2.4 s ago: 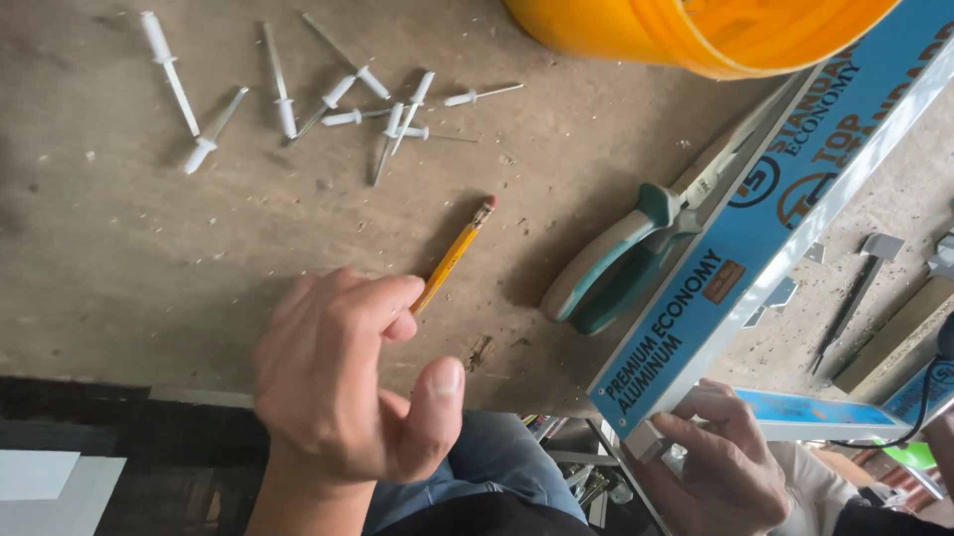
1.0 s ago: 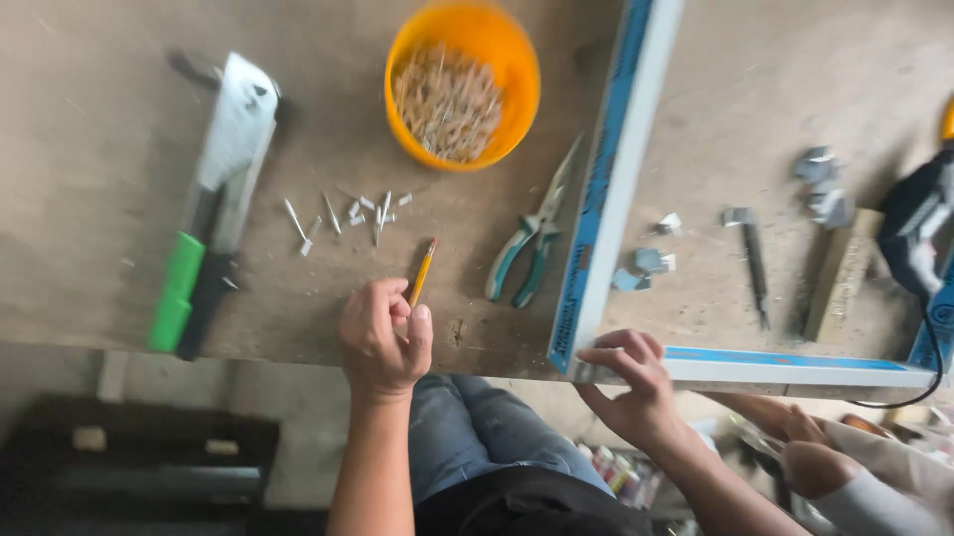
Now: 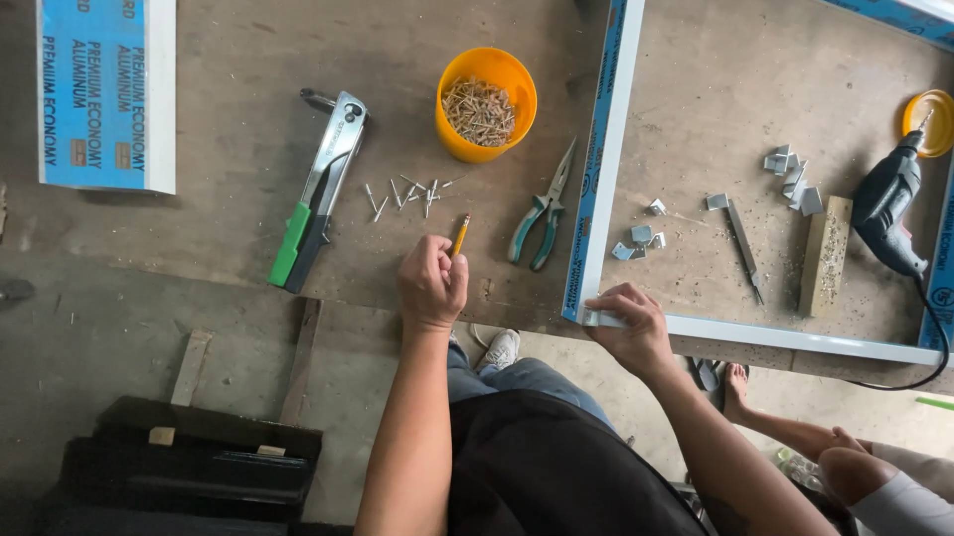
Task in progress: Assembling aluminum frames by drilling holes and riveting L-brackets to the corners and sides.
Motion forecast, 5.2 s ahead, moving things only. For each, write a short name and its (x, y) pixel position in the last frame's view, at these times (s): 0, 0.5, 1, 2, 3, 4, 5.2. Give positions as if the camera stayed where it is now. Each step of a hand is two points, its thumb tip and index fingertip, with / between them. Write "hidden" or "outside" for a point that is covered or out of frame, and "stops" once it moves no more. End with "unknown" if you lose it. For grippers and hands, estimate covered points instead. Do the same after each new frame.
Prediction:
rectangular aluminum frame with blue film: (783, 156) (795, 172) (816, 173) (798, 178) (862, 173) (859, 146) (802, 129)
left hand: (460, 255)/(450, 250) (458, 260)/(450, 255) (556, 303)/(564, 294) (559, 307)/(558, 294) (472, 292)/(480, 286) (582, 335)/(628, 303) (456, 240)/(455, 229)
right hand: (588, 326)/(585, 306) (585, 327)/(588, 307) (586, 329)/(587, 310) (588, 327)/(589, 307) (583, 333)/(585, 312) (907, 303)/(899, 308) (719, 274)/(708, 259)

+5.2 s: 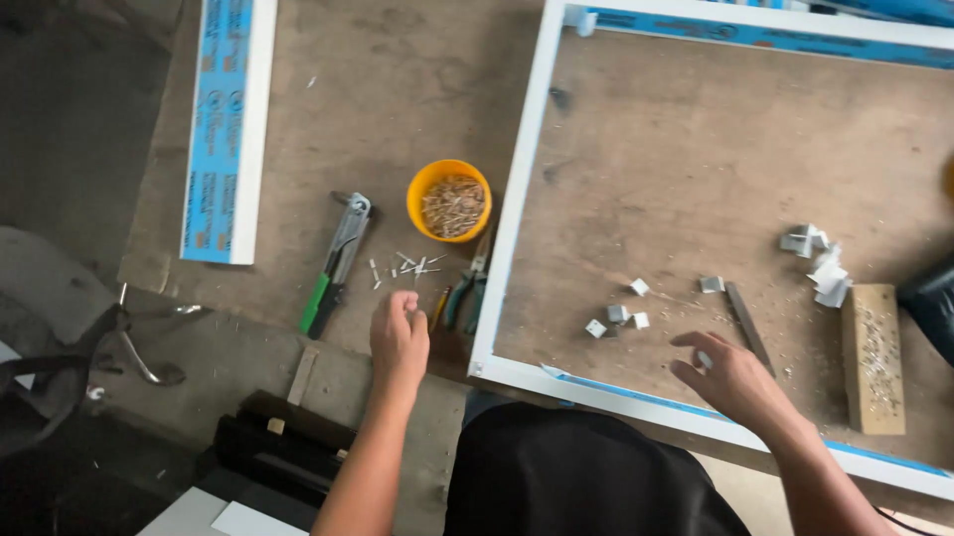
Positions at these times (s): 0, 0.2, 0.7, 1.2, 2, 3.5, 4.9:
small aluminum L-bracket: (595, 329) (595, 329) hidden hidden (554, 316) (428, 319) (412, 315)
bunch of small aluminum L-brackets: (626, 317) (626, 317) (626, 317) (626, 317) (626, 317) (607, 311) (644, 161)
left hand: (412, 314)/(416, 304) (442, 301)/(435, 276) (393, 221)/(381, 200) (399, 259)/(397, 259) (395, 274)/(397, 262) (433, 295)/(448, 305) (413, 295)/(429, 300)
right hand: (674, 367)/(673, 348) (590, 338)/(594, 320) (543, 319)/(549, 304) (541, 325)/(549, 310) (547, 319)/(545, 312) (583, 328)/(614, 305) (640, 172)/(675, 151)

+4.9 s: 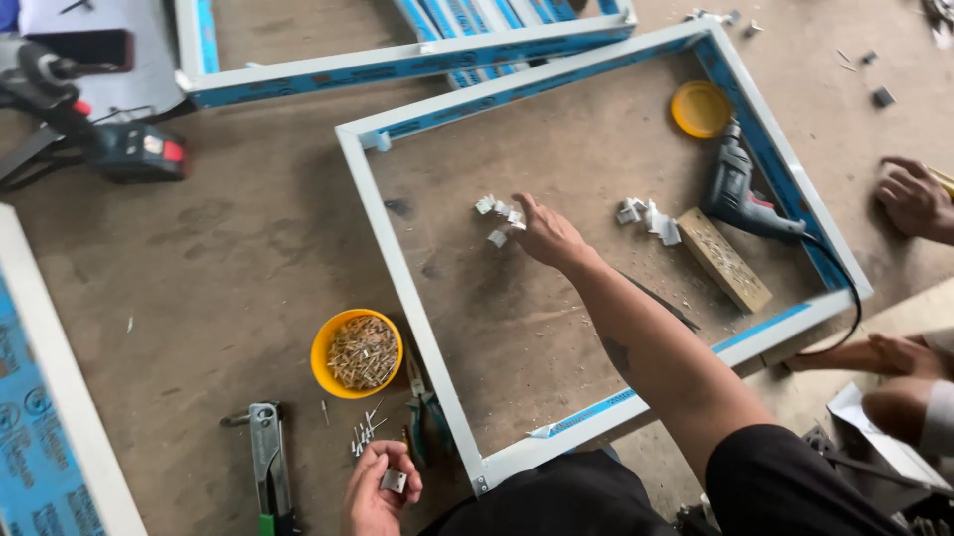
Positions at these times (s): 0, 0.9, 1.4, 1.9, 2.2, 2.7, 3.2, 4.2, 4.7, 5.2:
wooden block with drill holes: (723, 261) (725, 245) (681, 286) (576, 341) (567, 344) stops
small aluminum L-bracket: (394, 479) (476, 440) (498, 432) (531, 406) (579, 391) (678, 365) (706, 376) hidden hidden (691, 383)
left hand: (385, 460)/(403, 452) (485, 469)/(480, 417) (510, 430)/(511, 414) (538, 400)/(535, 379) (585, 385)/(564, 358) (482, 477)/(449, 461) (429, 529)/(408, 512) outside unknown
right hand: (503, 228)/(516, 199) (716, 261)/(734, 227) (702, 304)/(693, 265) (583, 374)/(555, 330) (589, 403)/(576, 385) (677, 373)/(671, 362) (699, 384)/(694, 374) (469, 473)/(456, 460) (407, 484)/(399, 475) outside

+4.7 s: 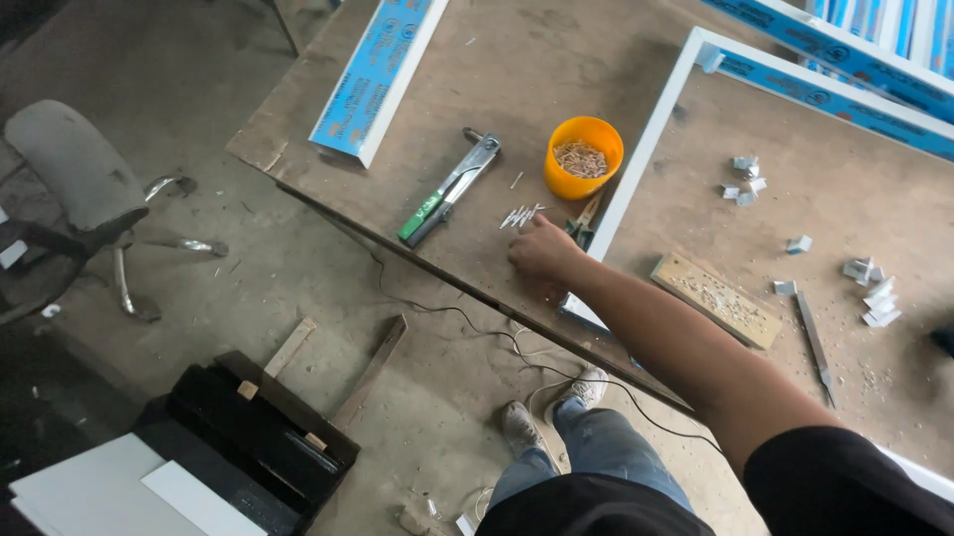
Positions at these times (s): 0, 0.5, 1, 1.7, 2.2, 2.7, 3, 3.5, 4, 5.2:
yellow pencil: hidden hidden hidden (910, 479) (892, 478) (894, 475) (891, 472) (893, 461) (901, 433) (893, 445)
small aluminum L-bracket: hidden (799, 414) (799, 414) (805, 412) (811, 410) (814, 410) (815, 409) (815, 410) (819, 407) hidden
right hand: (520, 270)/(518, 263) (724, 400)/(719, 392) (852, 450)/(857, 445) (903, 473)/(878, 439) (886, 472)/(862, 439) (884, 470)/(862, 435) (883, 468)/(860, 431) (890, 457)/(941, 423) (886, 443)/(902, 393) (867, 433)/(859, 420)

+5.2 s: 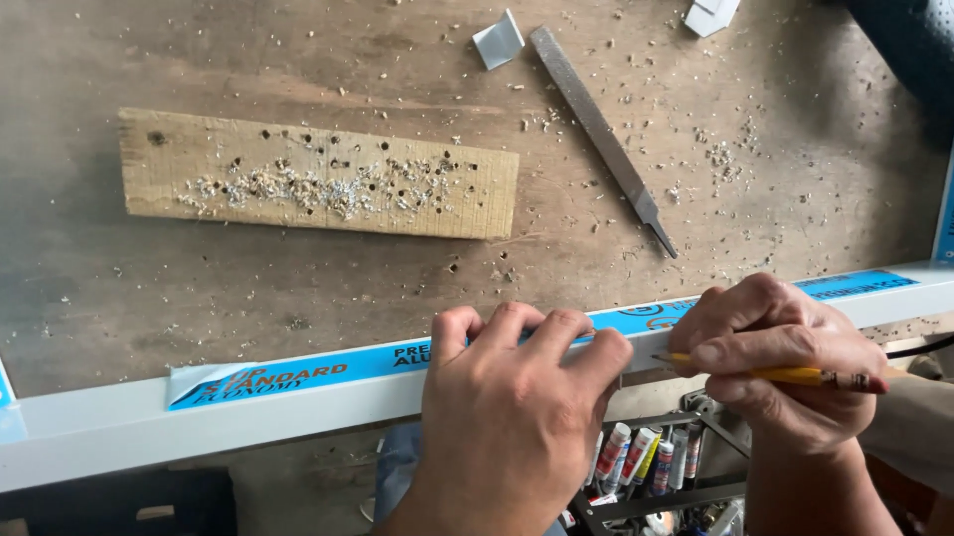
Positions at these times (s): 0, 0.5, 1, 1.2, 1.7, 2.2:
yellow pencil: (775, 374) (769, 388) (762, 397) (756, 397) (741, 403) (741, 401)
right hand: (722, 388)/(702, 356) (716, 405)/(692, 380) (701, 414)/(684, 388) (709, 403)/(690, 388) (681, 396)/(681, 393) (673, 409)/(698, 394)

